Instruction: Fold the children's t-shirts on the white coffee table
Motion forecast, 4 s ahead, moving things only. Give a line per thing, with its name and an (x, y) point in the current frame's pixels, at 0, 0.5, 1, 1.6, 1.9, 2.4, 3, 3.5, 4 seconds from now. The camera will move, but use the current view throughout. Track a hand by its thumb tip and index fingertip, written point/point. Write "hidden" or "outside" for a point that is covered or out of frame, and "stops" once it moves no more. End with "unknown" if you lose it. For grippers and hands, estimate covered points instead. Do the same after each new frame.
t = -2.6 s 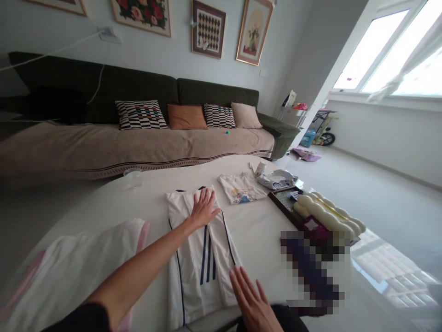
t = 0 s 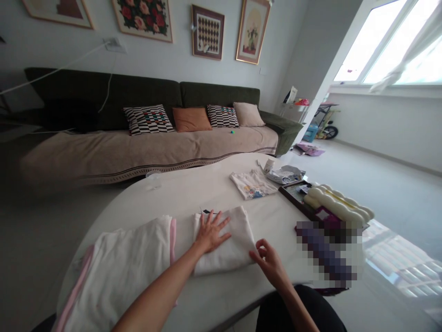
white number 7 jersey with navy trim: (224, 242) (222, 241) (225, 241) (226, 223) (230, 223) (232, 232) (229, 258) (229, 253) (254, 241)
right hand: (250, 252)/(255, 255) (232, 235)/(233, 220) (238, 219)/(237, 211) (251, 205)/(249, 201) (271, 231)/(258, 220) (209, 271)/(208, 268) (243, 239)/(242, 227) (254, 253)/(254, 250) (267, 231)/(265, 233)

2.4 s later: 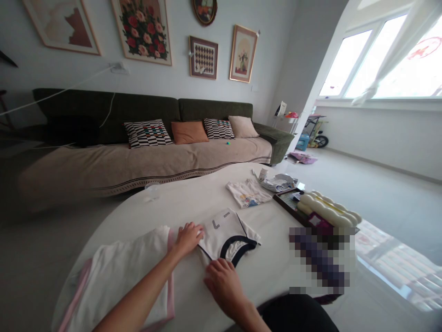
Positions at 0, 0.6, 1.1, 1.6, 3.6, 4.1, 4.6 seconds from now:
white number 7 jersey with navy trim: (228, 240) (227, 266) (224, 265) (245, 260) (252, 190) stops
white t-shirt with pink Hello Kitty print: (121, 277) (121, 277) (121, 277) (121, 277) (117, 306) (167, 217) (226, 227)
left hand: (202, 233)/(202, 232) (223, 261)/(221, 241) (202, 258)/(202, 252) (229, 244)/(227, 240) outside unknown
right hand: (207, 280)/(206, 278) (239, 247)/(239, 236) (251, 261)/(251, 259) (262, 238)/(261, 241) outside (239, 173)/(241, 176) (303, 244)/(298, 240)

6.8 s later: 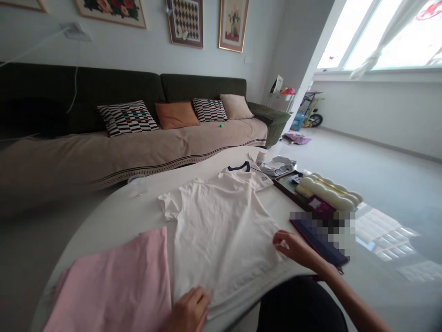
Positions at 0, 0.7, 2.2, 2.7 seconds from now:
left hand: (202, 313)/(211, 315) (200, 316)/(205, 321) outside/(208, 329) outside
right hand: (277, 247)/(273, 248) (271, 272)/(270, 276) (295, 271)/(281, 259) (297, 259)/(288, 255)

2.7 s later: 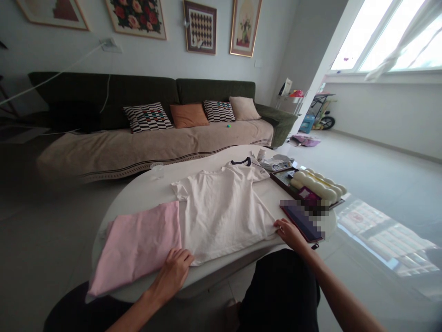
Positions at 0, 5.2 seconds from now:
left hand: (186, 265)/(195, 267) (206, 175)/(204, 176)

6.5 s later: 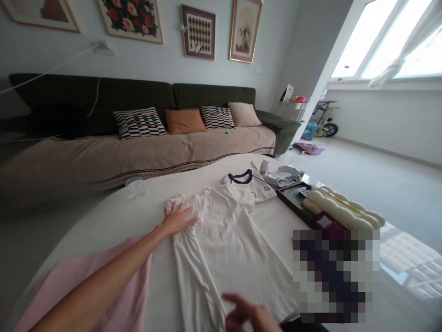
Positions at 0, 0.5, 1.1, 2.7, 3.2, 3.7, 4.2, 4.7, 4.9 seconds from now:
white t-shirt with pink Hello Kitty print: (224, 254) (229, 253) (220, 256) (224, 248) (217, 256) (215, 255) (219, 250) (217, 252) (218, 260)
left hand: (197, 219)/(194, 209) (253, 204)/(247, 197) (240, 192)/(237, 191) (229, 172)/(232, 176) (208, 190)/(206, 190) (215, 197)/(217, 193) (228, 194)/(222, 186) outside/(227, 281) outside
right hand: (241, 288)/(238, 272) (274, 263)/(277, 261) (266, 267)/(265, 260) unknown

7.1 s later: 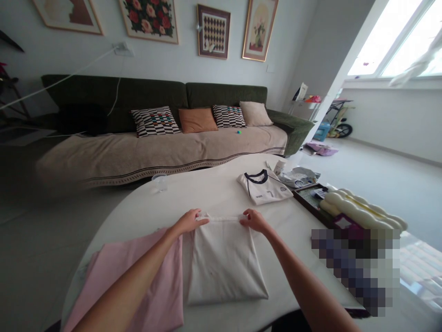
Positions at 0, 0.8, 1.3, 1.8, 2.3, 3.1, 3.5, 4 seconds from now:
white t-shirt with pink Hello Kitty print: (224, 258) (235, 249) (231, 251) (236, 250) (237, 249) (231, 261) stops
left hand: (206, 222)/(204, 216) (264, 217)/(263, 196) (213, 227)/(211, 219) (212, 210)/(210, 210) (211, 215)/(208, 206) (229, 254)/(224, 233) (226, 252)/(218, 230) (219, 232)/(215, 218)
right hand: (241, 216)/(242, 213) (248, 187)/(246, 182) (256, 237)/(253, 222) (255, 217)/(257, 214) (252, 222)/(252, 213) (232, 256)/(235, 234) (238, 240)/(248, 225) (236, 232)/(242, 217)

